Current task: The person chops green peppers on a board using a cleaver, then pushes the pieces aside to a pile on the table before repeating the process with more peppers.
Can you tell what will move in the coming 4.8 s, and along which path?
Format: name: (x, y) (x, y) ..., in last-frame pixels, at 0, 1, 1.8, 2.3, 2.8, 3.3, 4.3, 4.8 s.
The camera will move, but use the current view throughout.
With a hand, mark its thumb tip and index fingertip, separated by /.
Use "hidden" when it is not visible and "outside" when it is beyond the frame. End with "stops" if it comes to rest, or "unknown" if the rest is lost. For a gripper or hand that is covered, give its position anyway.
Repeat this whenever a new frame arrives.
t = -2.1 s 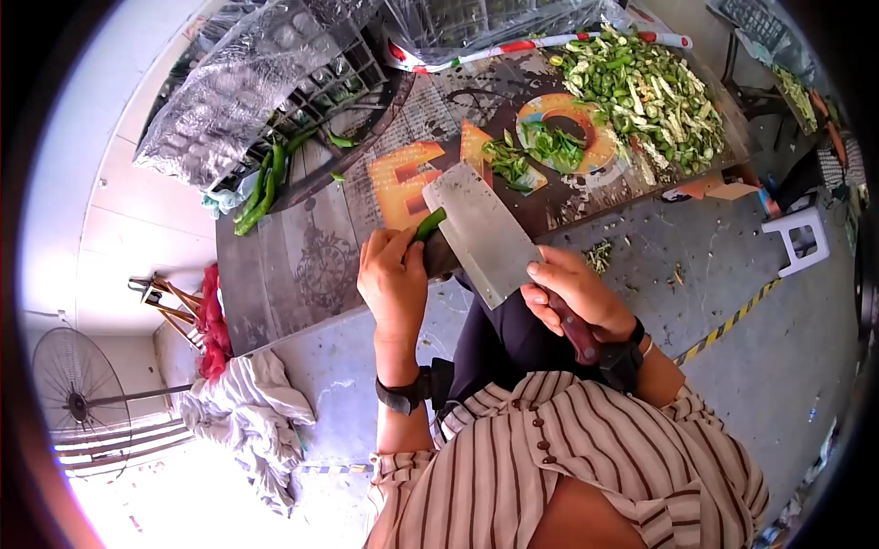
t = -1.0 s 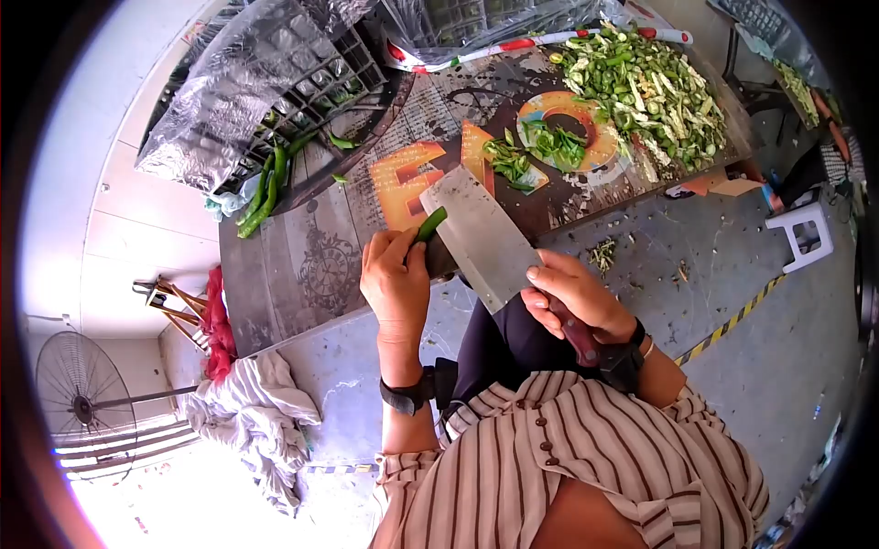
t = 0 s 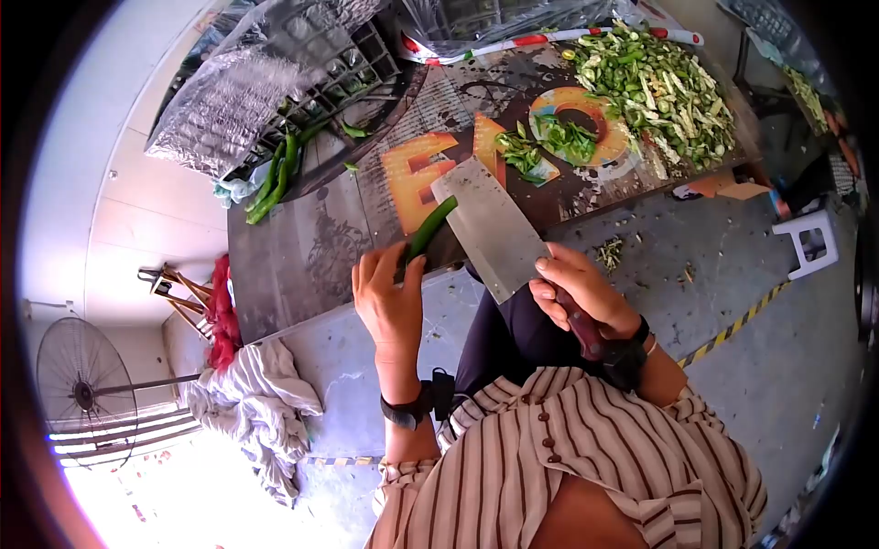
cleaver with dark red handle: (507, 250) (506, 253) (506, 254) (505, 253) (497, 257) (495, 257) (474, 264) (466, 264)
green pepper: (426, 231) (424, 232) (425, 232) (425, 231) (420, 235) (418, 233) (415, 232) (407, 238)
left hand: (414, 262)/(403, 245) (407, 259)/(405, 251) (406, 259)/(405, 250) (406, 259)/(405, 249) (408, 258)/(404, 245) (405, 255)/(402, 240) (401, 253)/(400, 238) (390, 272)/(383, 262)
right hand: (539, 262)/(524, 268) (539, 261)/(524, 270) (539, 265)/(530, 277) (539, 265)/(530, 277) (533, 270)/(521, 280) (531, 266)/(520, 278) (510, 273)/(499, 283) (502, 271)/(493, 281)

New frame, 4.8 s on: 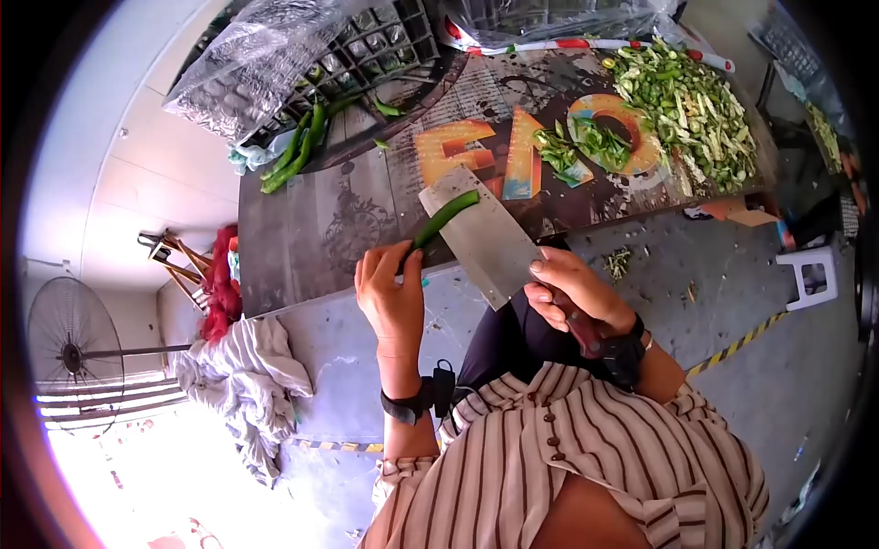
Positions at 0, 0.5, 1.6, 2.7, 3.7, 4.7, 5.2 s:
cleaver with dark red handle: (497, 255) (485, 263) (578, 218) (573, 213) hidden (570, 228) (564, 230)
green pepper: (437, 222) (439, 216) (454, 212) (487, 210) (459, 213) (467, 200) (460, 203)
left hand: (415, 256)/(409, 245) (414, 252)/(411, 246) (449, 227)/(439, 197) (480, 222)/(481, 196) (448, 231)/(460, 207) (456, 213)/(456, 195) (451, 221)/(447, 196)
right hand: (534, 266)/(523, 275) (519, 277)/(507, 288) (604, 241)/(587, 244) (599, 241)/(586, 248) unknown

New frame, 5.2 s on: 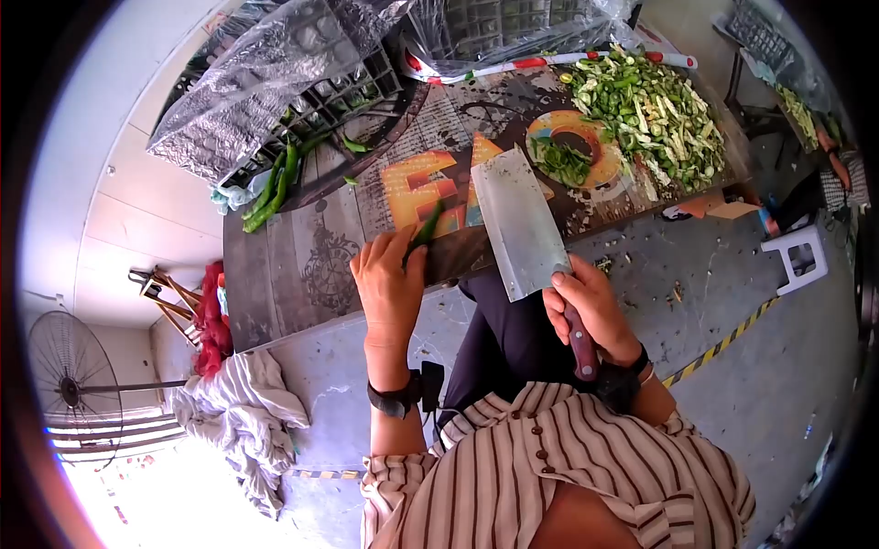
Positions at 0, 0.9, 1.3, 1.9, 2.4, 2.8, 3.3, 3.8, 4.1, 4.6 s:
cleaver with dark red handle: (525, 250) (515, 254) (500, 259) (502, 263) (512, 257) (506, 260) (507, 259) (510, 259) (508, 261) (490, 254)
green pepper: (424, 233) (437, 232) (442, 235) (444, 237) (449, 235) (452, 236) (451, 237) (451, 236) (451, 238) (447, 243)
left hand: (417, 251)/(412, 228) (436, 247)/(424, 221) (438, 251)/(423, 226) (442, 258)/(431, 236) (452, 253)/(438, 233) (455, 250)/(442, 238) (451, 258)/(448, 242) (459, 264)/(453, 239) (455, 263)/(447, 238) (447, 263)/(444, 239)

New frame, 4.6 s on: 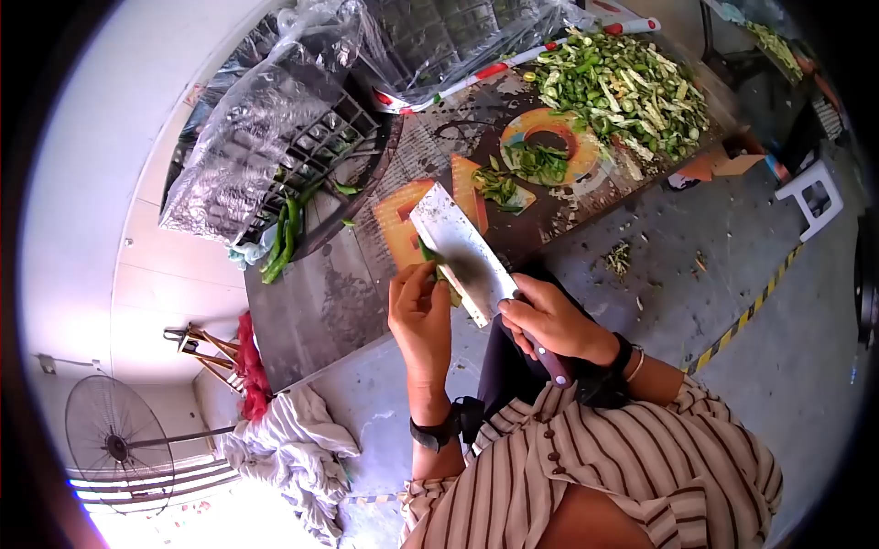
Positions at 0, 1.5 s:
cleaver with dark red handle: (477, 270) (445, 247)
left hand: (440, 285)/(433, 263) (446, 303)/(442, 280)
right hand: (500, 306)/(499, 308) (463, 273)/(467, 281)

